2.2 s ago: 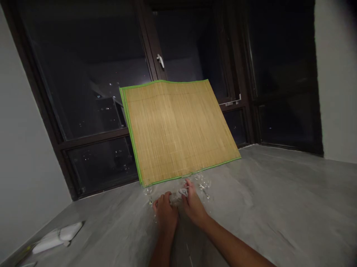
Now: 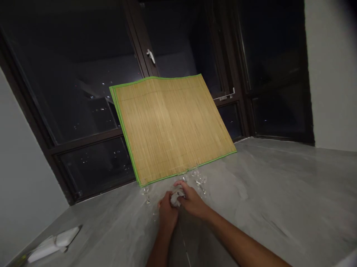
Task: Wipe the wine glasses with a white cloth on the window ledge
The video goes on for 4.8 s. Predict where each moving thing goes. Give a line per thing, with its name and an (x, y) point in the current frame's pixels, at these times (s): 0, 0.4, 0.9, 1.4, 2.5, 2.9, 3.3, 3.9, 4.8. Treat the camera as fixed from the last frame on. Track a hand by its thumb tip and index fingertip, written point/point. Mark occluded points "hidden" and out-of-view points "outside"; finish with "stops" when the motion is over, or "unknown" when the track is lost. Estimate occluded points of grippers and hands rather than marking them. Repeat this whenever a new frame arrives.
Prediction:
white cloth: (177, 197) (181, 186) (183, 184) (173, 211) (179, 205) (169, 237) (169, 211) (174, 195) (178, 191)
clear wine glass: (173, 199) (175, 190) (179, 188) (187, 184) (187, 184) (187, 184) (187, 184) hidden hidden
clear wine glass: (145, 193) (145, 193) (145, 193) (145, 193) (150, 195) (151, 194) (152, 194) (166, 197) (171, 195)
left hand: (175, 203)/(176, 195) (175, 197)/(175, 192) (183, 199)/(182, 196) (147, 203)/(137, 198) (157, 198)/(153, 197) unknown
right hand: (181, 199)/(174, 187) (184, 184)/(183, 174) (186, 186)/(184, 175) (178, 215)/(166, 201) (185, 207)/(176, 190) (176, 237)/(169, 202) (174, 214)/(169, 185) (181, 200)/(173, 182) (180, 194)/(177, 181)

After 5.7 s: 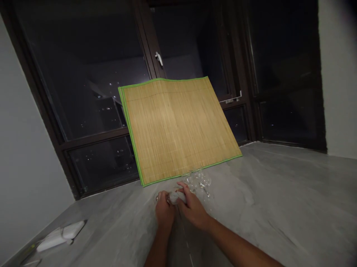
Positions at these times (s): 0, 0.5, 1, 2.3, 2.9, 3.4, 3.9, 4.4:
white cloth: (177, 197) (186, 187) (223, 167) (217, 173) (216, 174) stops
clear wine glass: (173, 197) (181, 191) (196, 191) (196, 191) (195, 192) (197, 189) (181, 192) (154, 199)
clear wine glass: (188, 178) (188, 178) (188, 178) (188, 178) (188, 178) (190, 179) (179, 182) (155, 190)
left hand: (168, 200)/(170, 198) (184, 197)/(182, 198) (210, 209)/(207, 207) (207, 217)/(205, 206) (206, 216)/(203, 197) (209, 210)/(203, 190) (190, 209)/(190, 195) (165, 214)/(167, 201)
right hand: (178, 200)/(177, 183) (186, 183)/(186, 174) (224, 165)/(227, 156) (219, 172)/(220, 163) (219, 172)/(218, 164) stops

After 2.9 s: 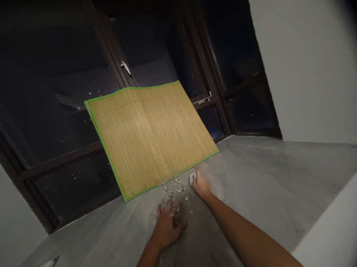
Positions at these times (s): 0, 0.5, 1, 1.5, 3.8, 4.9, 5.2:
clear wine glass: (169, 202) (171, 199) (157, 203) (131, 218) (119, 245) stops
clear wine glass: (182, 189) (182, 189) (182, 189) (182, 189) (182, 189) (162, 206) (146, 211)
clear wine glass: (177, 181) (177, 181) (177, 181) (177, 181) (177, 181) (158, 199) (144, 203)
clear wine glass: (167, 188) (168, 188) (158, 192) (134, 206) (125, 212) stops
left hand: (183, 223)/(181, 203) (186, 216)/(181, 196) (170, 219)/(171, 203) (146, 230)/(148, 215) outside/(163, 257) (169, 213)/(169, 204) (154, 218)/(153, 208)

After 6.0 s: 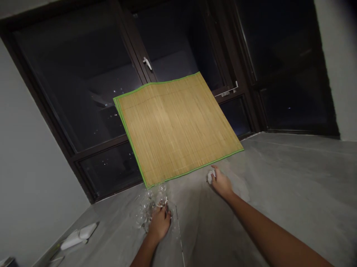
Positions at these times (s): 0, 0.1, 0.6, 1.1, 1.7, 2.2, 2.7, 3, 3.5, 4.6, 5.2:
white cloth: (211, 177) (211, 177) (211, 177) (205, 184) (202, 186) (194, 188) (168, 224) (176, 198) (190, 184) (188, 186) (194, 182)
clear wine glass: (144, 221) (144, 221) (144, 221) (144, 221) (144, 221) (144, 221) (144, 221) (143, 221) (183, 192) (189, 193) (189, 192)
left hand: (169, 212)/(168, 203) (170, 213)/(168, 204) (168, 225)/(166, 214) (130, 237)/(129, 236) (138, 233)/(138, 231) (137, 233)/(135, 230) (145, 231)/(138, 225) (150, 230)/(148, 228) (182, 205)/(185, 202) (189, 204)/(193, 204) unknown
right hand: (213, 174)/(212, 167) (213, 174)/(212, 167) (213, 174)/(212, 167) (203, 180)/(203, 171) (201, 188)/(204, 173) (200, 193)/(191, 174) (177, 229)/(162, 188) (183, 206)/(173, 178) (192, 189)/(193, 169) (192, 189)/(185, 176) (194, 181)/(192, 171)

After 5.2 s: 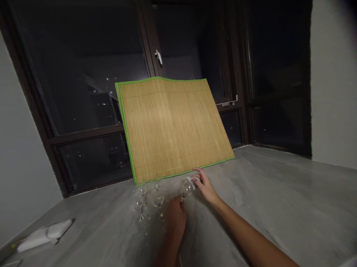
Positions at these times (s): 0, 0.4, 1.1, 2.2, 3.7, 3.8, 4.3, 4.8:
white cloth: (192, 182) (192, 183) (192, 194) (190, 187) (200, 178) (200, 178) (186, 192) (186, 191)
clear wine glass: (186, 191) (186, 191) (189, 197) (186, 191) (185, 188) (184, 188) (180, 191) (180, 187)
right hand: (193, 181)/(192, 170) (194, 184)/(189, 173) (191, 189)/(185, 181) (189, 185)/(189, 171) (200, 173)/(202, 169) (201, 172)/(203, 169) (184, 193)/(184, 181) (179, 199)/(182, 187)

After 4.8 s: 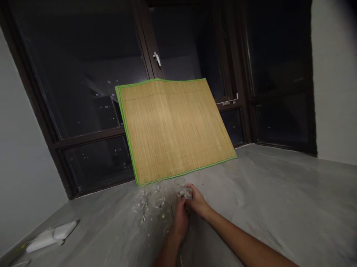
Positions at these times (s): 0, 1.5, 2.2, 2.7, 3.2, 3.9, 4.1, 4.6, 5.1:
white cloth: (187, 193) (201, 176) (187, 191) (187, 190) (187, 191) (184, 194) (184, 192) stops
clear wine glass: (181, 188) (197, 180) stops
clear wine glass: (159, 202) (159, 197) (178, 194) stops
left hand: (184, 197)/(187, 193) (167, 201)/(157, 195) (172, 206)/(168, 191) (180, 212)/(182, 195) (173, 207)/(169, 190) (174, 210)/(176, 192) (173, 208)/(174, 191) stops
right hand: (180, 201)/(183, 189) (200, 180)/(205, 168) (186, 192)/(184, 178) (189, 190)/(185, 179) (186, 196)/(185, 178) (188, 198)/(184, 177) (187, 195)/(185, 177) (185, 193)/(185, 177) (188, 193)/(188, 177)

